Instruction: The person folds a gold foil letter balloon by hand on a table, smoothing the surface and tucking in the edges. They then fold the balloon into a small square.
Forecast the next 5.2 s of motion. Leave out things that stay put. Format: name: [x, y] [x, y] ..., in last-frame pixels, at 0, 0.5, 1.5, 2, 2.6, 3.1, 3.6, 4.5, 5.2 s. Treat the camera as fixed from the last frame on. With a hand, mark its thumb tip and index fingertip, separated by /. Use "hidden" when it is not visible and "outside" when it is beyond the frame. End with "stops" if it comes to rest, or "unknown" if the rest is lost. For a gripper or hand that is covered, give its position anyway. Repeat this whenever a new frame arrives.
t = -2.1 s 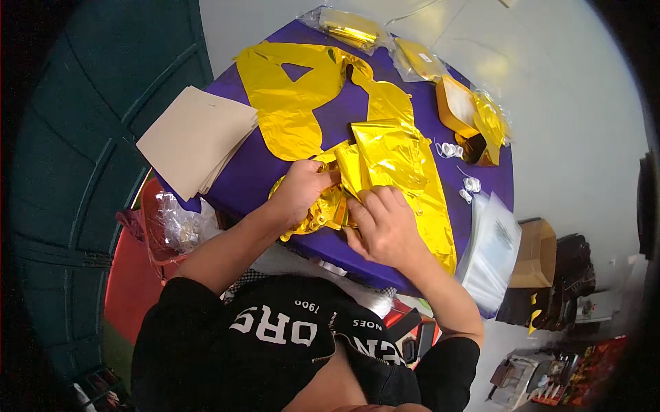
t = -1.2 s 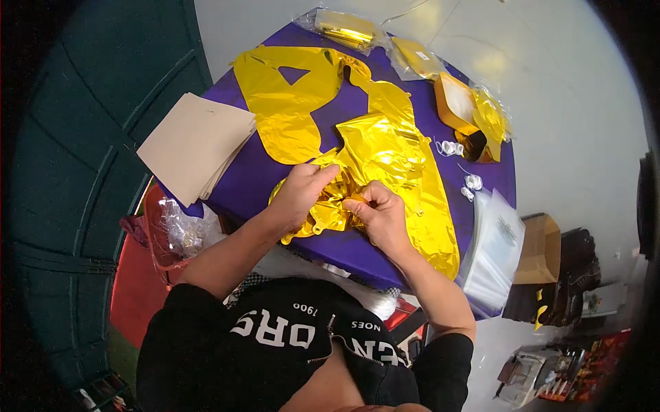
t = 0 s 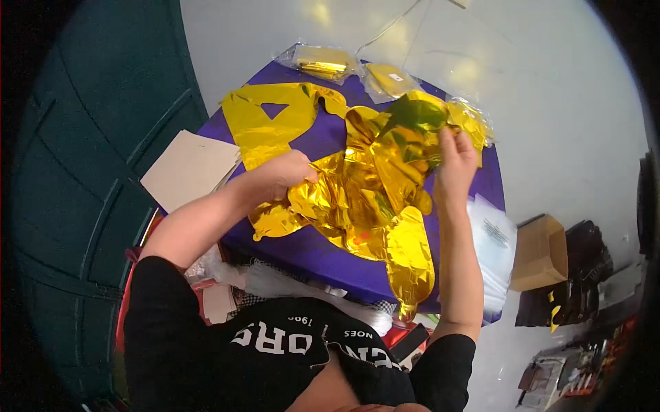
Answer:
gold foil letter balloon: [397, 149] [466, 145] [469, 192] [471, 187] [406, 176] [359, 227] [368, 238] [372, 233] [360, 219]
small gold foil balloon: [318, 191] [356, 63] [402, 28] [383, 87] stops
left hand: [318, 180]/[316, 184] [351, 35]/[362, 39] [374, 12]/[384, 9] [361, 77]/[361, 82] [362, 154]/[377, 177] [345, 201]/[361, 197] [353, 185]/[356, 177] [375, 143]/[397, 139] [347, 174]/[333, 173]
right hand: [444, 128]/[437, 134] [528, 170]/[525, 164] [525, 195]/[519, 189] [521, 178]/[517, 173] [400, 238]/[392, 225] [323, 305]/[315, 293] [321, 316]/[311, 302] [308, 312]/[305, 300] [306, 305]/[299, 294]

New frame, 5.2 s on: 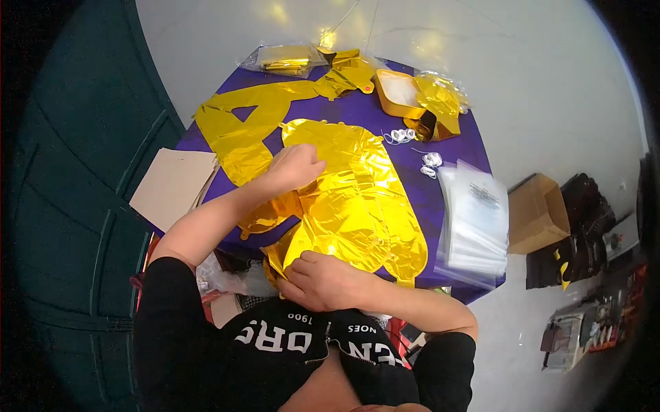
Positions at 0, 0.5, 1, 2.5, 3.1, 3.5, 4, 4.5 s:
gold foil letter balloon: [338, 201] [331, 193] [324, 201] [322, 205] [322, 211] [325, 210] [325, 211] [336, 195]
coiled white ribbon bundle: [401, 136] [401, 136] [401, 136] [418, 124] [421, 136] stops
left hand: [320, 160]/[307, 162] [228, 200]/[264, 236] [261, 246]/[274, 248] [249, 251]/[259, 241] [246, 252]/[249, 233] [248, 244]/[248, 220] [243, 230]/[234, 206] [351, 272]/[347, 214]
right hand: [297, 293]/[289, 283] [301, 265]/[293, 247] [277, 280]/[268, 264] [413, 131]/[415, 126] [375, 163]/[368, 152] [346, 219]/[344, 202] [374, 213]/[372, 194] [381, 225]/[376, 206]

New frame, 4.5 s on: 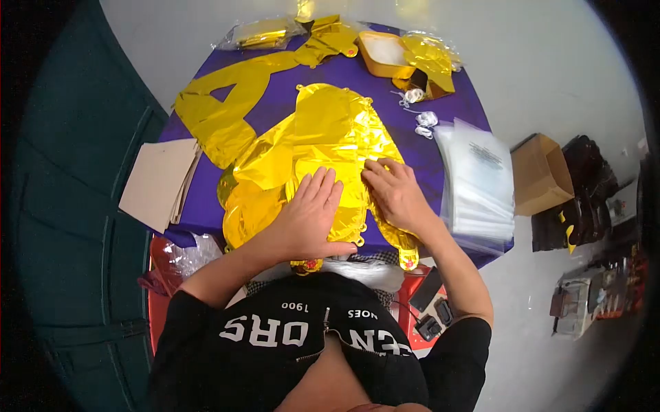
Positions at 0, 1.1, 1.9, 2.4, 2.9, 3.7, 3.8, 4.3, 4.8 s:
gold foil letter balloon: [325, 165] [329, 169] [323, 181] stops
left hand: [348, 247]/[337, 184] [343, 260]/[348, 201] [331, 162]/[318, 122] [326, 163]/[319, 126] [329, 163]/[324, 126] [281, 266]/[307, 226] [283, 262]/[307, 227] [287, 252]/[303, 228] [278, 248]/[293, 227]
right hand: [376, 192]/[369, 172] [380, 189]/[375, 168] [387, 150]/[382, 137] [379, 144]/[368, 129] [386, 151]/[382, 134] [408, 221]/[407, 197] [407, 222]/[407, 200] [402, 227]/[402, 205] [402, 226]/[402, 205]

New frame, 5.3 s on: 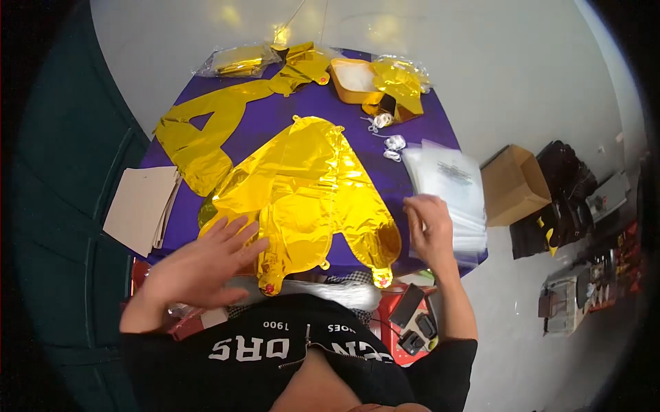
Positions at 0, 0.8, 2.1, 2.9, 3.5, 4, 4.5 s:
gold foil letter balloon: [399, 82] [399, 75] [303, 81] [389, 86] [395, 84] [387, 80] [385, 72]
long gold foil balloon: hidden [405, 79] [412, 143] [464, 39] [455, 58] [453, 66] [451, 61]
left hand: [240, 290]/[265, 240] [283, 246]/[295, 213] [274, 68]/[283, 55] [382, 11]/[386, 13] [377, 16]/[377, 22] [389, 11]/[382, 14] outside/[364, 1]
right hand: [411, 214]/[410, 202] [402, 90]/[403, 80] [412, 86]/[403, 64] [459, 48]/[447, 52] [451, 47]/[450, 37] [441, 47]/[443, 39] [460, 55]/[460, 47]

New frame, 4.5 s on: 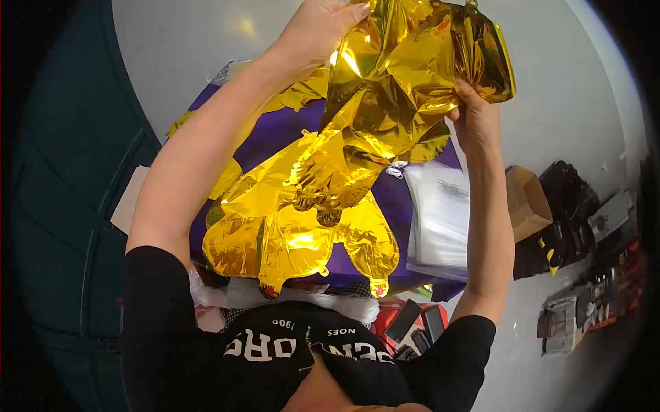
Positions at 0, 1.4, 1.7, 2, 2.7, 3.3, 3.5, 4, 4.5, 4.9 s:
gold foil letter balloon: [387, 93] [393, 98] [370, 74] [336, 145] [241, 79] [226, 84] [229, 87] [235, 83] [278, 102] [293, 93]
long gold foil balloon: [449, 82] [446, 79] [455, 84] [413, 95] [501, 127] [431, 103] [404, 100] [377, 139] stops
left hand: [364, 9]/[372, 26] outside/[381, 18] outside [419, 1]/[413, 18] outside outside/[187, 3] outside/[199, 2] outside outside outside/[266, 10]
right hand: [457, 77]/[459, 70] [465, 59]/[459, 52] [494, 63]/[481, 52] [445, 57]/[430, 56] [558, 131]/[557, 127] [421, 82]/[422, 74] [388, 82]/[388, 71] [368, 72]/[348, 78] [357, 55]/[327, 65] [393, 41]/[388, 40]

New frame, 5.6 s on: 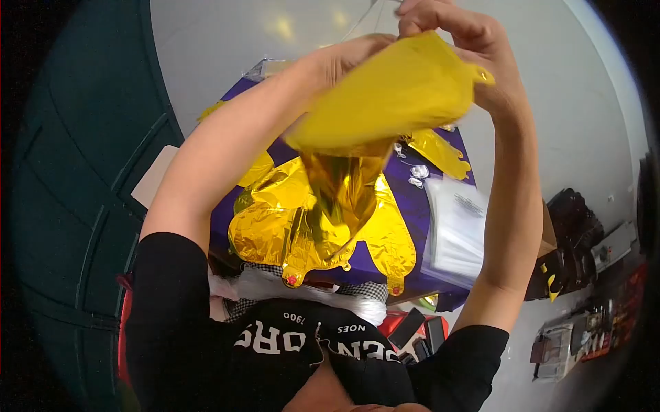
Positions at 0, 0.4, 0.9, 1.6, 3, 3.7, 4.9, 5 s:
gold foil letter balloon: [366, 129] [353, 157] [382, 96] [321, 208] [318, 209] [318, 210] [306, 212] [307, 210]
left hand: [410, 49]/[421, 58] [343, 39]/[367, 48] [347, 66]/[345, 61] [297, 175]/[300, 171] [291, 171]/[294, 168] [290, 175]/[290, 171] [251, 247]/[254, 249] [252, 248]/[252, 248]
right hand: [411, 33]/[406, 26] [446, 33]/[444, 43] [465, 43]/[457, 40] [342, 266]/[342, 254] [382, 260]/[383, 255] [371, 254]/[372, 248] [315, 249]/[324, 215] [315, 250]/[324, 216]

